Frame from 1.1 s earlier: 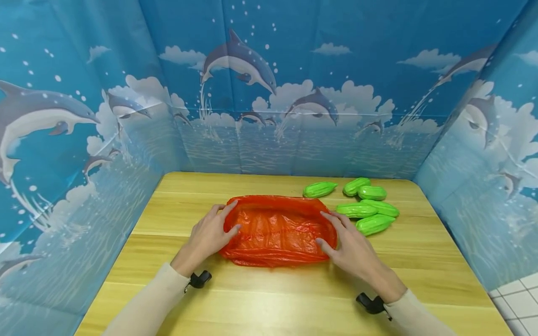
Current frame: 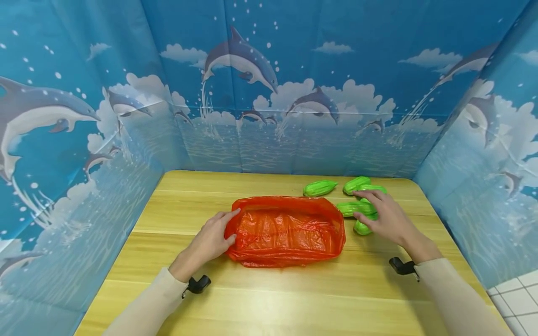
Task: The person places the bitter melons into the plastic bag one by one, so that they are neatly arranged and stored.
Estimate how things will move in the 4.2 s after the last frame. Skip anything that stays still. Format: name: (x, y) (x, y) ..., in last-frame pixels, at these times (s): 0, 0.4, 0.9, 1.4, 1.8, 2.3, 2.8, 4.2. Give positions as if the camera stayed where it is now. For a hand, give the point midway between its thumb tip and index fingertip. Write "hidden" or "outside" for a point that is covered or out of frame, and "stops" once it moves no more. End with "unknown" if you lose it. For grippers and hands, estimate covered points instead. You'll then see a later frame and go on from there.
green bitter melon: (354, 209) (353, 209) (352, 209) (355, 203) (356, 199) (356, 196) (351, 195) (314, 204)
right hand: (361, 204) (356, 207) (355, 209) (357, 202) (358, 198) (356, 195) (350, 192) (315, 193)

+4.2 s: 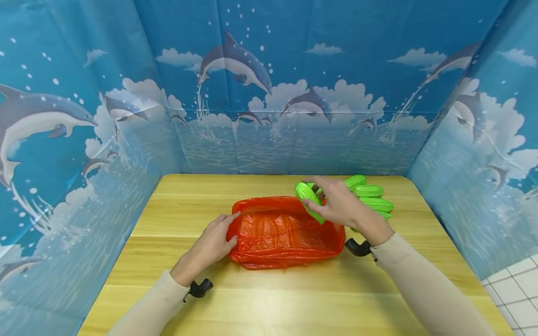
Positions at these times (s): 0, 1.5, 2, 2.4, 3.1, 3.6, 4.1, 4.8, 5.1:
green bitter melon: (310, 202) (283, 212) (275, 216) (267, 219) (261, 225) (255, 229) stops
right hand: (310, 191) (285, 201) (277, 204) (270, 205) (266, 212) (263, 215) (265, 219) stops

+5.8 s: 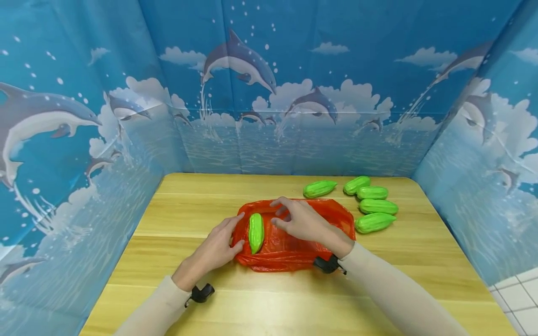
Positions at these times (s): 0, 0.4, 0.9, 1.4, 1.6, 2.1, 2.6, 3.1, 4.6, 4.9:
right hand: (278, 214) (287, 212) (309, 212) (339, 205) (350, 204) (366, 208) (377, 220) (379, 224) (378, 221) (381, 216)

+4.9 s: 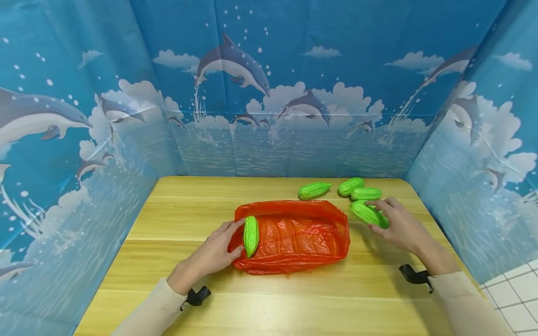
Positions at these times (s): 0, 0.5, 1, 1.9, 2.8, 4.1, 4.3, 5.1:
green bitter melon: (368, 214) (366, 206) (344, 203) (303, 208) (293, 216) (274, 227) (272, 227) (272, 231)
right hand: (374, 216) (370, 204) (350, 201) (307, 205) (295, 208) (277, 217) stops

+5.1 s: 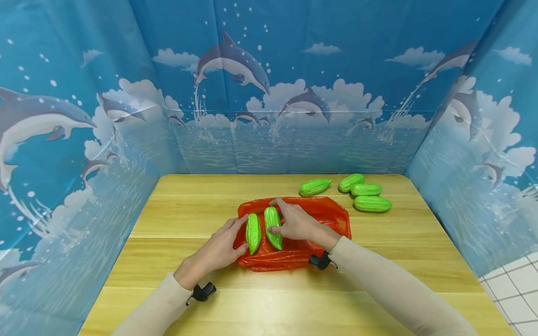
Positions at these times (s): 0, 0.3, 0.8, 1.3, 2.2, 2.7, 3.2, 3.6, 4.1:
right hand: (276, 217) (277, 217) (278, 217) (282, 214) (292, 202) (309, 191) (318, 181) stops

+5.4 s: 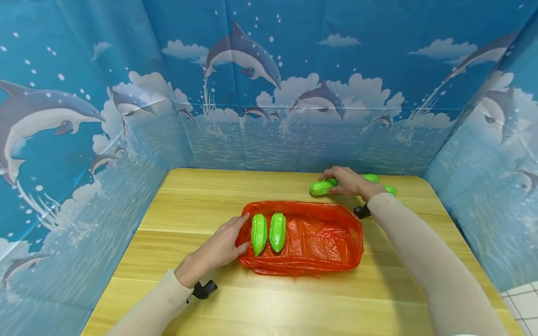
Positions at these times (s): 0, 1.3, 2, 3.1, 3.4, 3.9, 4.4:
green bitter melon: (324, 188) (328, 182) (331, 179) (334, 180) stops
right hand: (331, 187) (335, 182) (336, 179) (340, 179) stops

